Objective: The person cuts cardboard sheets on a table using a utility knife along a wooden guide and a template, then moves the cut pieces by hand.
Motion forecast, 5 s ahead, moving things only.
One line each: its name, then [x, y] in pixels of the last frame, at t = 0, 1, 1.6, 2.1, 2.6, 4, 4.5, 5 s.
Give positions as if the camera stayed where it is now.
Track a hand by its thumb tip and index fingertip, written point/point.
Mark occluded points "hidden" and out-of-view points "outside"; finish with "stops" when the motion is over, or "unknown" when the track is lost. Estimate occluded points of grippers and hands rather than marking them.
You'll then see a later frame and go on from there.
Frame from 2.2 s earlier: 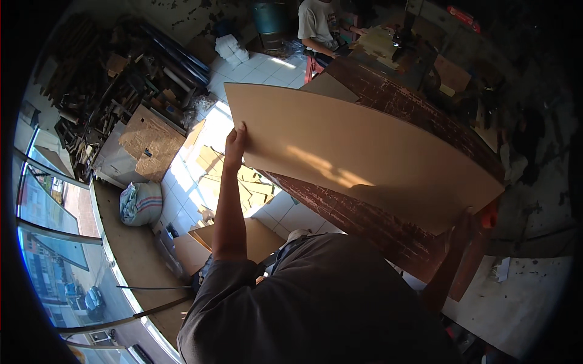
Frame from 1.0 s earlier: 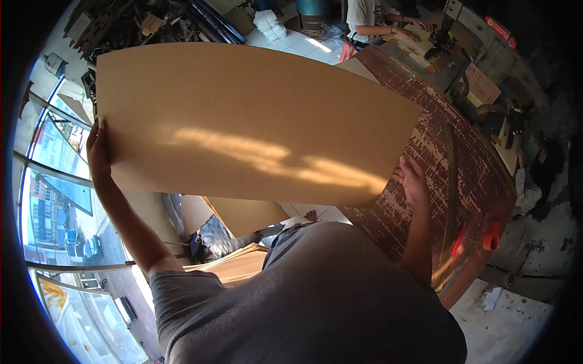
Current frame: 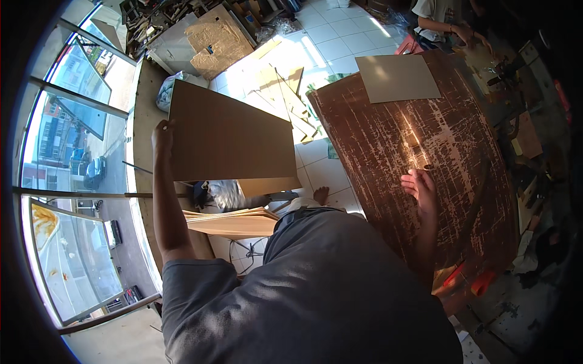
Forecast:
narrow brown cardboard sheet: [232, 136] [261, 169] [261, 170] [261, 169] [258, 168] [259, 163] stops
large brown cardboard sheet: hidden hidden hidden hidden hidden [222, 234] [229, 246] [192, 267]
left hand: [174, 122]/[171, 127] [240, 165]/[234, 163] [246, 169]/[241, 169] [246, 168]/[241, 168] [240, 173]/[230, 174] [255, 231]/[249, 236] [235, 249]/[231, 249] [188, 282]/[186, 280]
right hand: [415, 171]/[410, 171] [410, 185]/[406, 186] [404, 182]/[400, 183] [401, 184]/[398, 185] [395, 190]/[403, 179] [397, 192]/[400, 174] [396, 189]/[401, 173] [369, 182]/[373, 166]

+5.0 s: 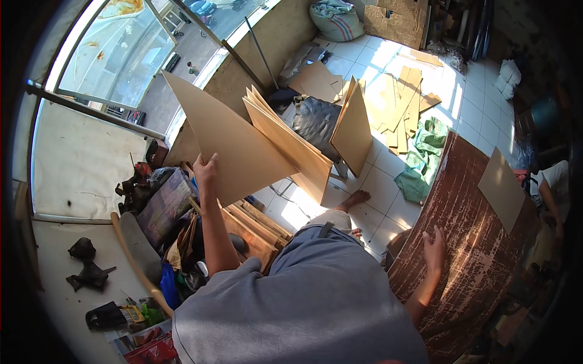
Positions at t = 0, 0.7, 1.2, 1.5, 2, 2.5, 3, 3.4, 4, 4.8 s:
large brown cardboard sheet: [232, 146] [147, 65] [340, 36] [436, 82] [482, 248] [449, 269] [449, 256] [447, 252] [457, 256] [462, 258]
small grey template board: [502, 189] [502, 189] [502, 189] [502, 189] [502, 189] [502, 189] [502, 189] [509, 176] [527, 145] [487, 204]
left hand: [215, 154]/[215, 150] [112, 179]/[104, 161] [108, 126]/[111, 107] [163, 64]/[173, 37] [465, 115]/[459, 114] [465, 176]/[461, 169] [470, 147]/[469, 146] [485, 153]/[480, 153] [505, 94]/[500, 93] [452, 133]/[453, 137]
right hand: [425, 234]/[436, 227] [402, 169]/[407, 155] [539, 190]/[530, 167] [511, 255]/[514, 241] [422, 352]/[420, 348] [373, 352]/[378, 350] [372, 327]/[377, 334] [377, 325]/[380, 334] [382, 322]/[376, 323] [407, 325]/[407, 323]

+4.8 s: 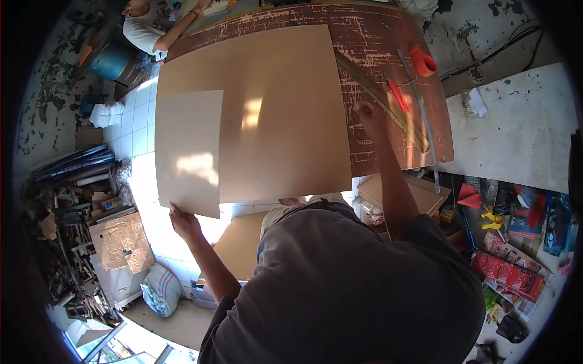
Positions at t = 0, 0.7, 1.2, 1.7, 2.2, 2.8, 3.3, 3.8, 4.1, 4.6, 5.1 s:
small grey template board: [189, 152] [309, 152] [299, 170] [307, 159] [306, 158] [299, 161] stops
left hand: [172, 207]/[175, 202] [276, 198]/[277, 200] [239, 176]/[235, 175] [257, 163]/[246, 154] [281, 202]/[266, 180] [276, 201]/[267, 186] [273, 202]/[262, 191] [262, 203]/[258, 189] stops
right hand: [357, 106]/[356, 106] [347, 114]/[348, 109] [351, 170]/[354, 167] [347, 177]/[354, 175] [348, 186]/[352, 178] [349, 191]/[339, 172] stops

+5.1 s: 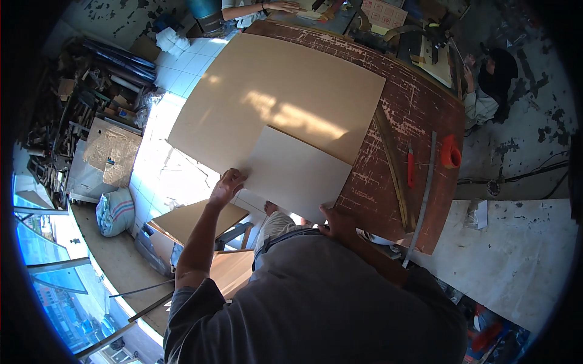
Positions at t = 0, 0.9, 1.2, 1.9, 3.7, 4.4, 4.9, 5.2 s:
red utility knife: [410, 167] [410, 167] [410, 167] [410, 167] [410, 167] [410, 161] [404, 143] [323, 136]
left hand: [242, 188]/[245, 179] [238, 184]/[242, 177] [238, 185]/[242, 177] [243, 184]/[247, 174] [299, 180]/[283, 156] [320, 184]/[286, 150] [325, 183]/[288, 149] [326, 182]/[290, 150]
right hand: [319, 226]/[323, 205] [321, 227]/[324, 206] [321, 228]/[324, 206] [325, 228]/[329, 206] [323, 219]/[324, 205] [403, 168]/[415, 163] [399, 154]/[402, 153] [329, 140]/[329, 137]

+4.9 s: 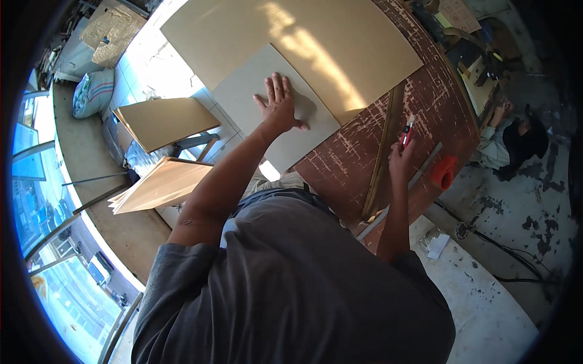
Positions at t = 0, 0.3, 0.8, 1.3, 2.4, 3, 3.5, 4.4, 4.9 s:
red utility knife: [406, 135] [327, 81] [285, 48] [283, 52] [357, 131] [308, 72] [278, 48] [348, 133] [288, 50]
right hand: [396, 142]/[398, 142] [331, 89]/[333, 85] [291, 54]/[299, 55] [297, 60]/[299, 58] [356, 133]/[352, 132] [307, 76]/[316, 80] [279, 50]/[289, 53] [348, 137]/[358, 141] [289, 56]/[299, 57]

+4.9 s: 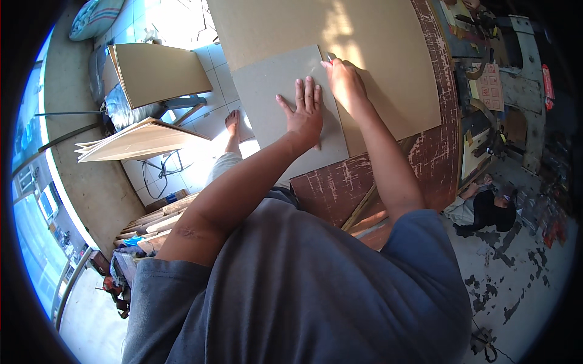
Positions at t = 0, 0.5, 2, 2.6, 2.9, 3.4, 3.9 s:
large brown cardboard sheet: [326, 44] [326, 44] [326, 44] [326, 44] [326, 41] [337, 49] [350, 84]
small grey template board: hidden hidden hidden [293, 113] [287, 105] [295, 114] [325, 157]
red utility knife: [331, 60] [318, 51] [357, 164] [355, 167] [353, 163] [359, 168] [390, 195]
right hand: [326, 64]/[333, 68] [316, 53]/[323, 61] [354, 166]/[360, 170] [361, 151]/[364, 149] [359, 147]/[362, 145] [373, 147]/[373, 150] [382, 187]/[384, 186]

